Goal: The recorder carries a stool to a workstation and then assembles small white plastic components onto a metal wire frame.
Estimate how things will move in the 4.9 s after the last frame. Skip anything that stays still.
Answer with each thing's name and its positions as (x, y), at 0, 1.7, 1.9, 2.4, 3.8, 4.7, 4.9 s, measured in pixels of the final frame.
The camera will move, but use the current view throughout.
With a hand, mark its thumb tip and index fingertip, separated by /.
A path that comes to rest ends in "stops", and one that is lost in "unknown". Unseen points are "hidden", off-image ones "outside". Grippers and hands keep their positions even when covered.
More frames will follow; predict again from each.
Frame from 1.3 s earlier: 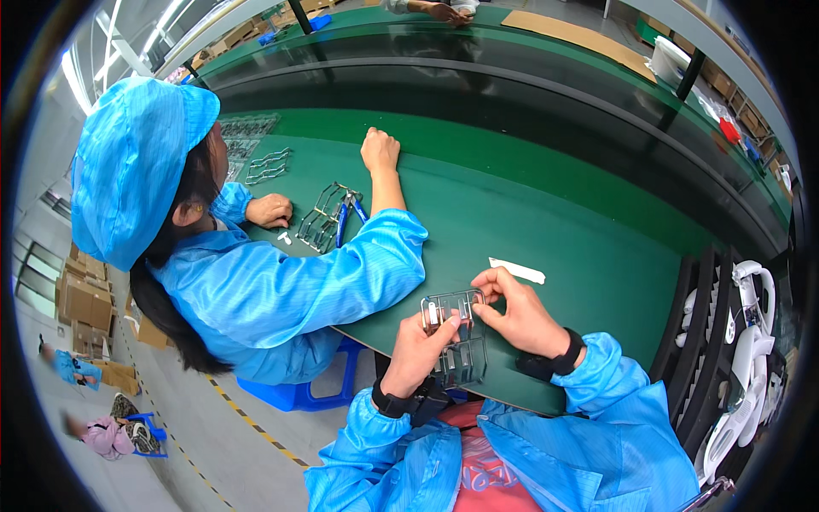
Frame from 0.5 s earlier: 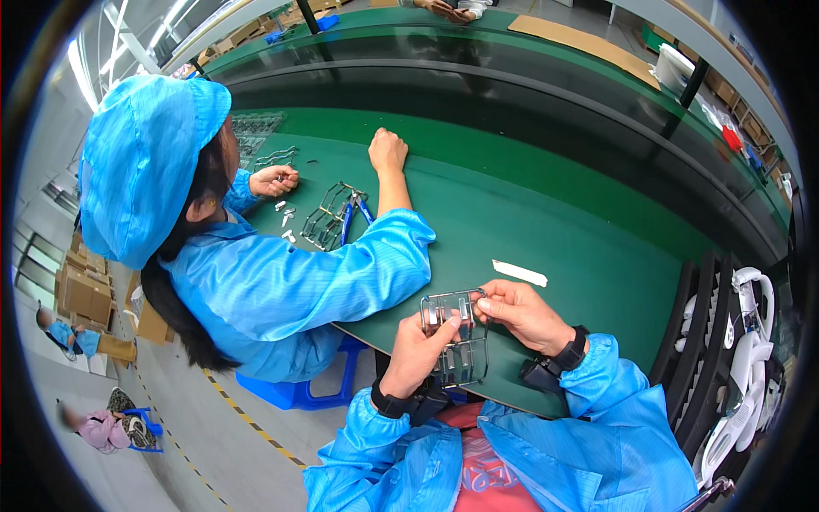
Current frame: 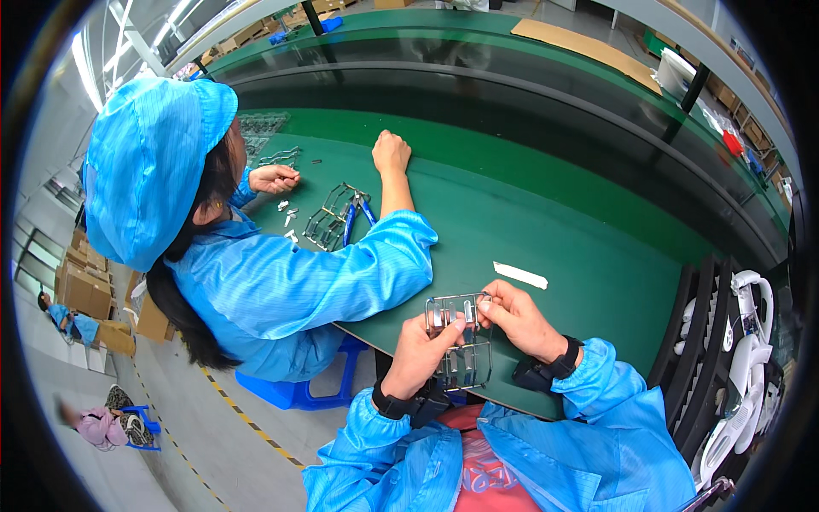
metal wire frame: (458, 342) (404, 373) (401, 376) (405, 372) (462, 340) stops
small white plastic component: (484, 306) (416, 310) (417, 316) hidden (475, 307) (460, 321) (464, 322)
left hand: (461, 322)/(466, 320) (394, 356)/(402, 352) (394, 358)/(402, 355) (395, 353)/(398, 346) (467, 320)/(470, 307) (453, 327)/(456, 320) (457, 329)/(460, 319)
right hand: (480, 303)/(477, 306) (431, 315)/(431, 305) (425, 315)/(427, 308) (432, 317)/(434, 321) (477, 300)/(480, 305) (466, 317)/(459, 319) (470, 310)/(461, 313)

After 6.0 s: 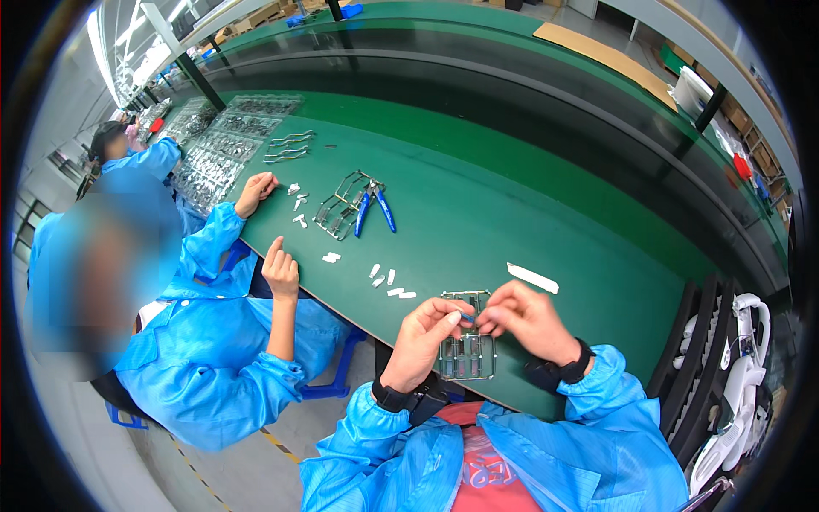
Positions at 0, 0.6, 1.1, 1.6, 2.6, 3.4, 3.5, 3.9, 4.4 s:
blade with white taped handle: (532, 278) (524, 285) (495, 319) (489, 336) (499, 329) (504, 297) (500, 296) (503, 281) (510, 283)
small white plastic component: (466, 317) (461, 321) (470, 326) (469, 335) (468, 332) (420, 303) (408, 291) (408, 287) (408, 282)
left hand: (458, 315)/(462, 308) (456, 321)/(465, 310) (460, 325)/(471, 313) (459, 329)/(468, 320) (458, 329)/(467, 325) (419, 306)/(427, 296) (406, 293)/(410, 285) (407, 275)/(406, 273) (444, 313)/(433, 308)
right hand: (492, 310)/(491, 306) (529, 288)/(532, 280) (496, 326)/(494, 315) (484, 341)/(488, 322) (493, 333)/(498, 317) (497, 303)/(505, 290) (495, 300)/(501, 288) (508, 289)/(512, 279) (507, 303)/(510, 285)

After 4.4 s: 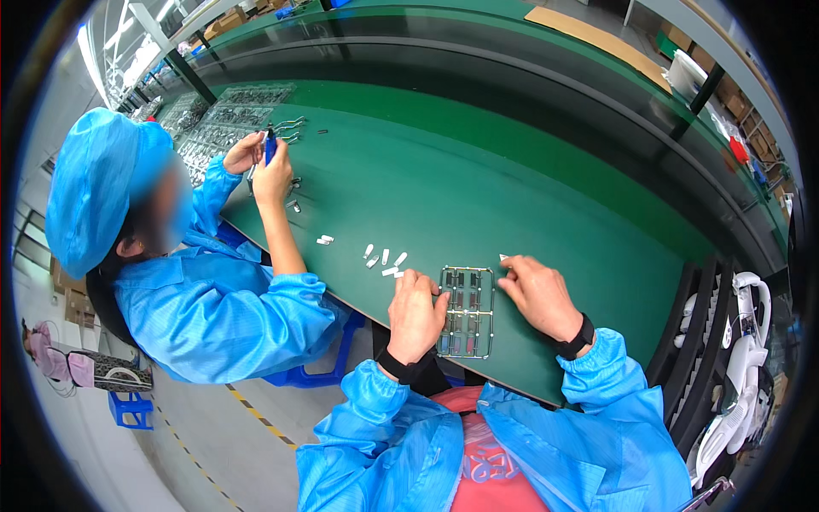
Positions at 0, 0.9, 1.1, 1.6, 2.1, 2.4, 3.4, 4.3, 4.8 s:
metal wire frame: (466, 312) (468, 332) (469, 332) (470, 332) (459, 259) (437, 278) (434, 280) (441, 282) (446, 273)
blade with white taped handle: (509, 261) (533, 274) stops
left hand: (443, 295)/(431, 291) (471, 317)/(473, 314) (472, 321)/(474, 313) (475, 322)/(474, 312) (398, 308)/(408, 282) (454, 313)/(460, 304) (441, 308)/(449, 314) (447, 305)/(452, 315) (457, 310)/(456, 314)
right hand: (507, 282)/(509, 264) (485, 310)/(479, 293) (483, 311)/(480, 299) (483, 309)/(483, 299) (503, 283)/(497, 276) (483, 314)/(475, 291) (484, 318)/(481, 295) (482, 340)/(479, 333) (477, 319)/(479, 311)

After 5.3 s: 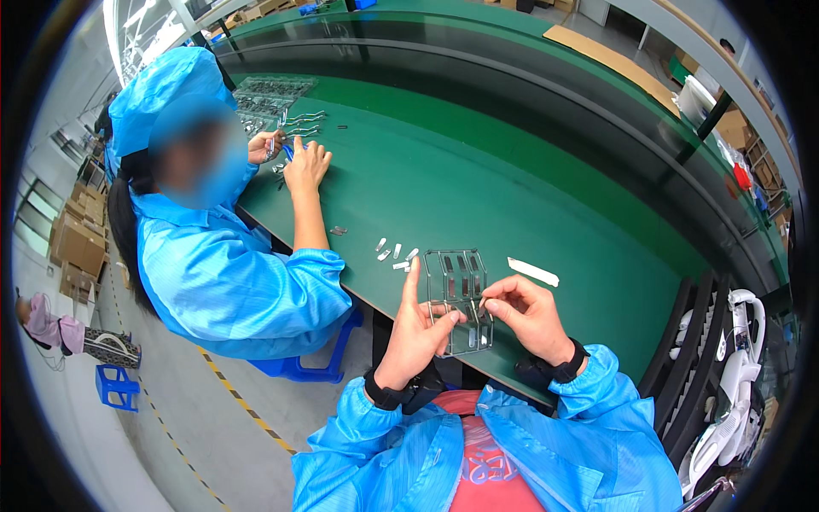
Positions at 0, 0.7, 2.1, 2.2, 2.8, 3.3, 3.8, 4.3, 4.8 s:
metal wire frame: (457, 300) (464, 297) (423, 289) (425, 288) (435, 300) (450, 305) (439, 304) (442, 289) (347, 297)
small white plastic component: hidden hidden hidden hidden hidden (443, 323) (434, 327) (435, 313) (415, 317)
left hand: (454, 312)/(433, 268) (466, 324)/(466, 308) (411, 297)/(408, 287) (417, 299)/(415, 294) (424, 308)/(423, 305) (438, 320)/(435, 313) (425, 306)/(424, 303) (426, 292)/(426, 287) (331, 311)/(330, 304)
right hand: (489, 304)/(485, 293) (482, 309)/(484, 303) (436, 325)/(433, 309) (443, 323)/(438, 307) (444, 333)/(444, 323) (449, 317)/(456, 318) (448, 334)/(444, 323) (446, 316)/(443, 308) (428, 322)/(429, 311)

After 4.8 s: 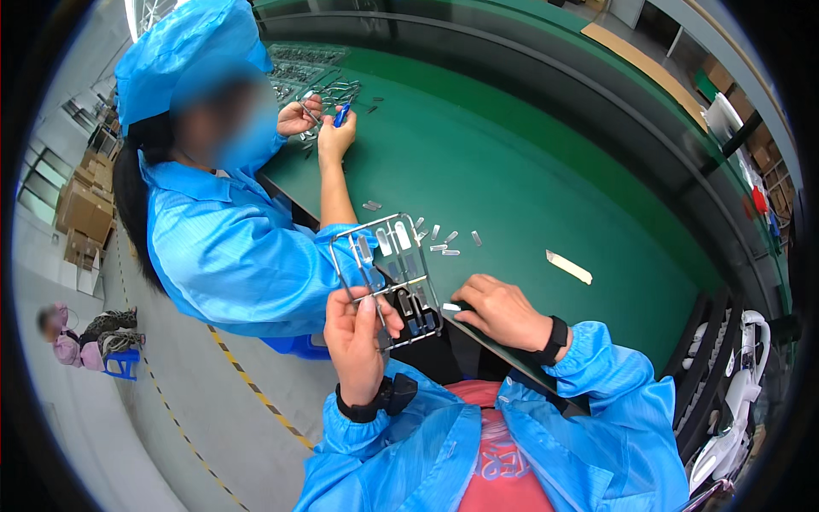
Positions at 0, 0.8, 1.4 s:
metal wire frame: (386, 284) (412, 324) (486, 273)
small white plastic component: (450, 307) (471, 293) (488, 280)
left hand: (369, 299)/(368, 290) (395, 332)/(391, 321) (477, 289)/(479, 283)
right hand: (464, 313)/(466, 301) (459, 311)/(457, 299) (503, 276)/(498, 266)

